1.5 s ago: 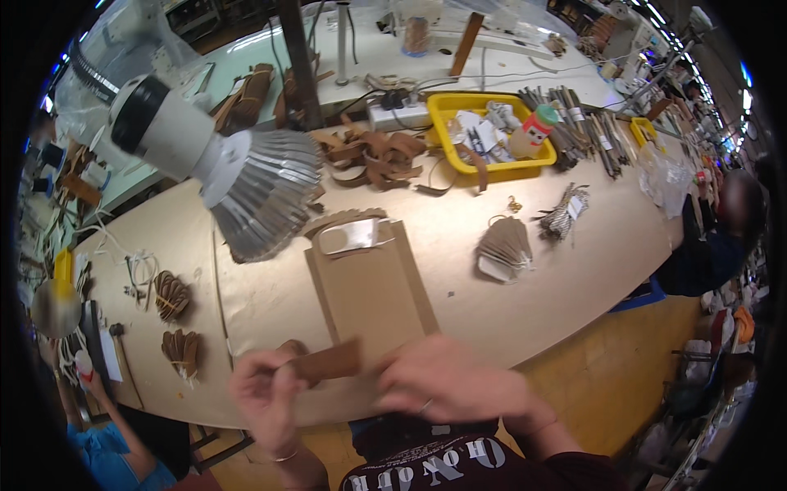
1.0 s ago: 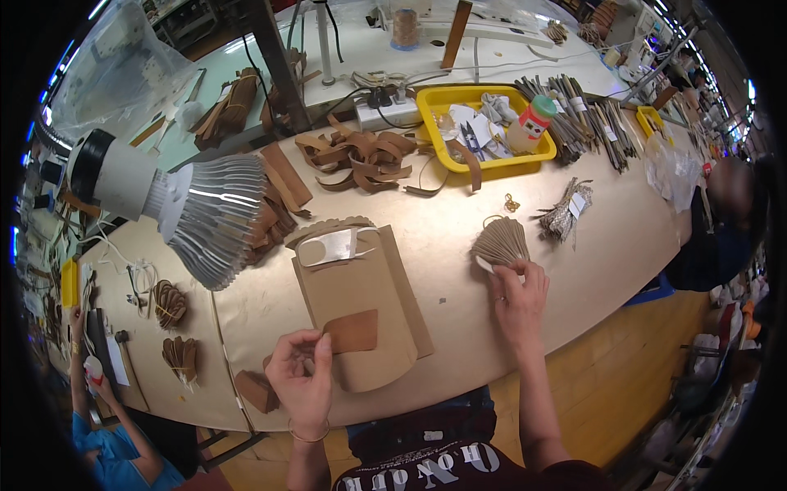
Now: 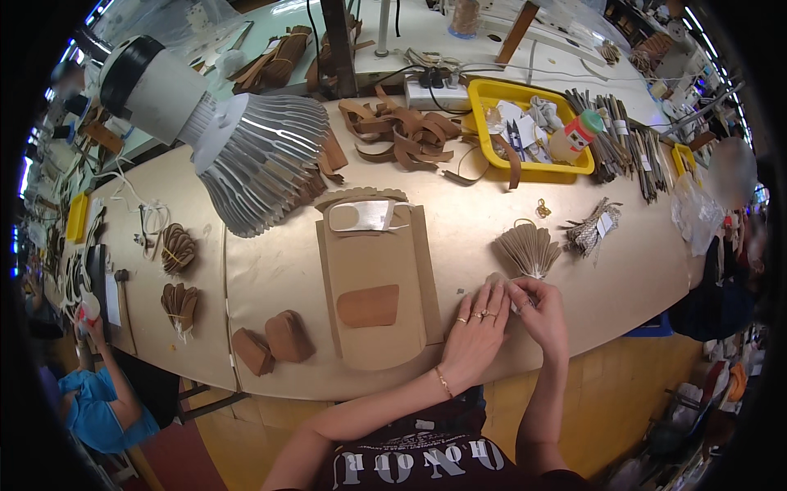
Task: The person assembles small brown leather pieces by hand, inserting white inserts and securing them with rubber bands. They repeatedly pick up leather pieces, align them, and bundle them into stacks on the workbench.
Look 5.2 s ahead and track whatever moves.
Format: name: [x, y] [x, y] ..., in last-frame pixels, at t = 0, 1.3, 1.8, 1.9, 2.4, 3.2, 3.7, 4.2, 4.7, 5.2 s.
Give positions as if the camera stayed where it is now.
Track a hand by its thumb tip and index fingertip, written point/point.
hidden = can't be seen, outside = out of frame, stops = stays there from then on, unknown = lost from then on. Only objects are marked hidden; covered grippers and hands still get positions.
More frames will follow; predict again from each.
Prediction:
brown leather piece: [251, 351] [251, 351] [260, 348] [259, 349] [301, 312] [372, 261] [372, 261] [370, 277] [357, 273] [376, 268]
pale rounded insert with white backing: [504, 287] [488, 306] [475, 313] [475, 313] [441, 279] [439, 257] [423, 263] [423, 276] [390, 275] [382, 282]
left hand: [500, 336]/[504, 294] [248, 350]/[242, 328] [250, 345]/[241, 335] [248, 346]/[241, 340] [281, 311]/[256, 285] [385, 317]/[367, 270] [399, 384]/[387, 333] [361, 284]/[350, 290] [359, 279]/[348, 276] [366, 299]/[354, 280]
right hand: [512, 286]/[509, 288] [496, 311]/[500, 296] [484, 316]/[487, 301] [483, 315]/[486, 302] [451, 290]/[448, 268] [450, 262]/[448, 243] [436, 266]/[434, 249] [434, 273]/[431, 250] [399, 281]/[401, 258] [391, 279]/[397, 254]

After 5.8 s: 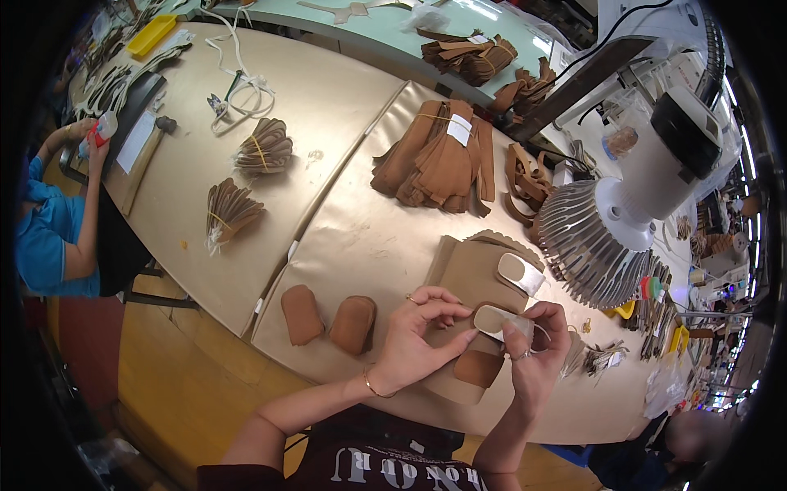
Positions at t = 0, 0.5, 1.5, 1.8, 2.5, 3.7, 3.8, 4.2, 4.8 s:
brown leather piece: [494, 312] [494, 312] [485, 320] [488, 326] [484, 322] [509, 276] [509, 277] [518, 280] [520, 275]
pale rounded insert with white backing: [500, 324] [500, 322] [496, 324] [496, 325] [489, 323] [517, 272] stops
left hand: [469, 336]/[470, 313] [470, 335]/[473, 312] [433, 334]/[469, 314] [427, 336]/[462, 315] [432, 319]/[451, 291] [484, 262]/[472, 265] [480, 257]/[470, 253] [493, 304]/[508, 272] [471, 336]/[487, 297]
right hand: [504, 327]/[525, 314] [505, 327]/[528, 313] [511, 326]/[533, 318] [510, 325]/[532, 322] [497, 327]/[511, 322] [536, 269]/[534, 265] [535, 268]/[535, 266] [531, 274]/[538, 268] [533, 343]/[538, 334]

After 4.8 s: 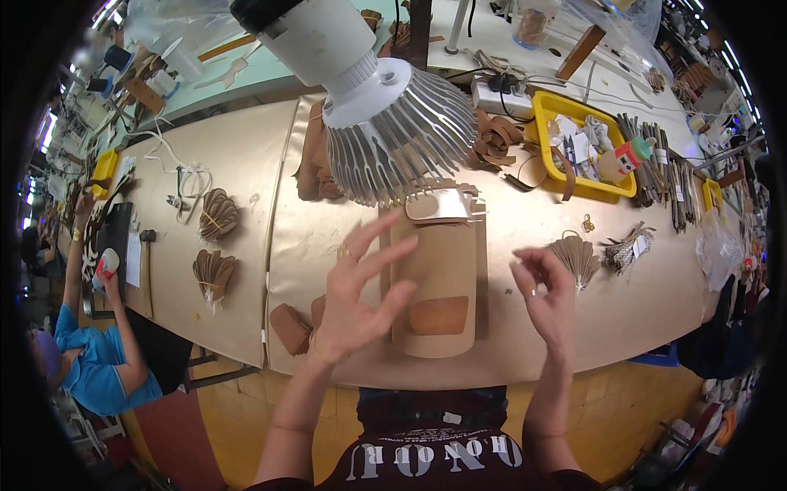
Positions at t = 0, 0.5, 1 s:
left hand: [416, 288]/[413, 244] [412, 314]/[402, 313] [405, 324]/[396, 303]
right hand: [515, 268]/[519, 256] [542, 316]/[557, 291] [547, 314]/[555, 306]

